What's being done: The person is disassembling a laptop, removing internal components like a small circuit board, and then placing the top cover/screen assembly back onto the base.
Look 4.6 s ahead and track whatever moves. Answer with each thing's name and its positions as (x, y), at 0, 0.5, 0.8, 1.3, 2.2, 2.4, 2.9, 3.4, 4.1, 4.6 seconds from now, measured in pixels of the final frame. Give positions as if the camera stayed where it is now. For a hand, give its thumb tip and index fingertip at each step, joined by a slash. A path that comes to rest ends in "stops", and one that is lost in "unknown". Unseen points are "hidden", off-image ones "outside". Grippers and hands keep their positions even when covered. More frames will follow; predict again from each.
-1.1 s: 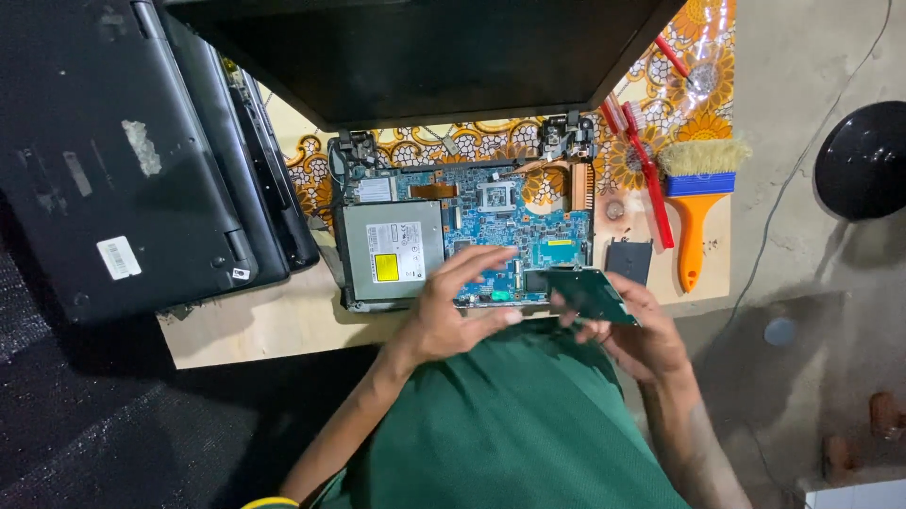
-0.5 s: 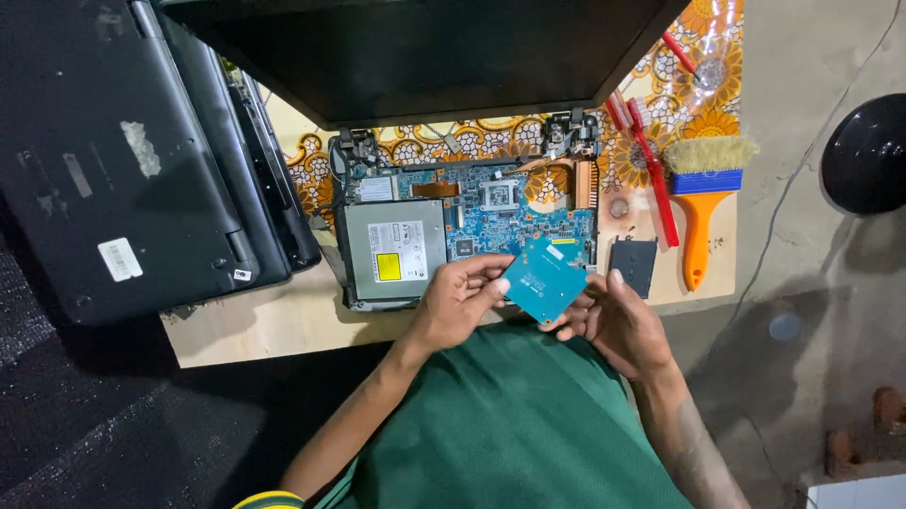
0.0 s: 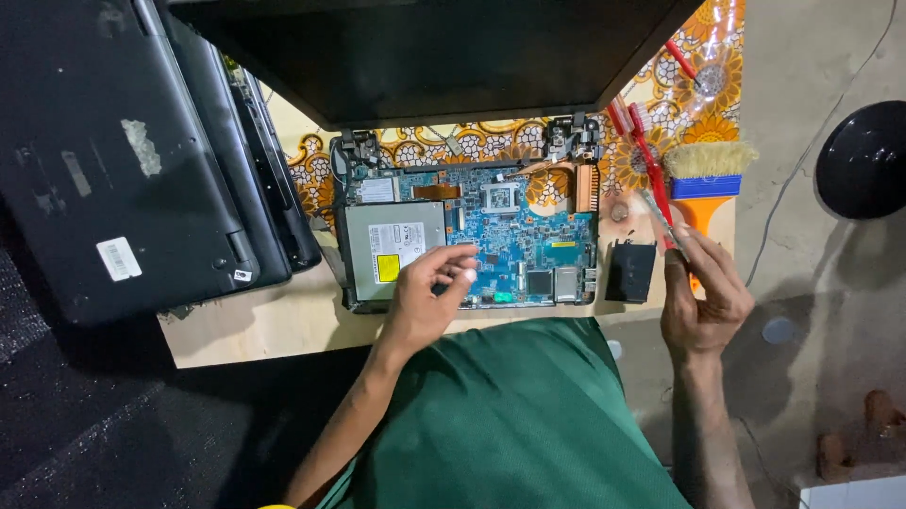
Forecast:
small teal circuit board with metal slot: (662, 223) (640, 214) (642, 216) (650, 214) stops
silver VAIO laptop lid with screen: (437, 52) (437, 52) (437, 52) (437, 52) (456, 48) (469, 51) (474, 133) (468, 196) (463, 198) (463, 189)
left hand: (471, 274)/(477, 248) (466, 280)/(474, 256) (458, 280)/(464, 256) (450, 275)/(452, 251) (413, 77)/outside (372, 28)/outside (362, 165)/(370, 149) (388, 285)/(405, 278) (386, 280)/(401, 273) (375, 260)/(394, 251)
right hand: (676, 249)/(682, 232) (660, 246)/(648, 231) (673, 252)/(651, 231) (581, 273)/(588, 253) (514, 250)/(528, 204) (514, 247)/(529, 202) (513, 234)/(531, 198) (506, 232)/(523, 196) (514, 256)/(532, 219) (519, 271)/(536, 231)

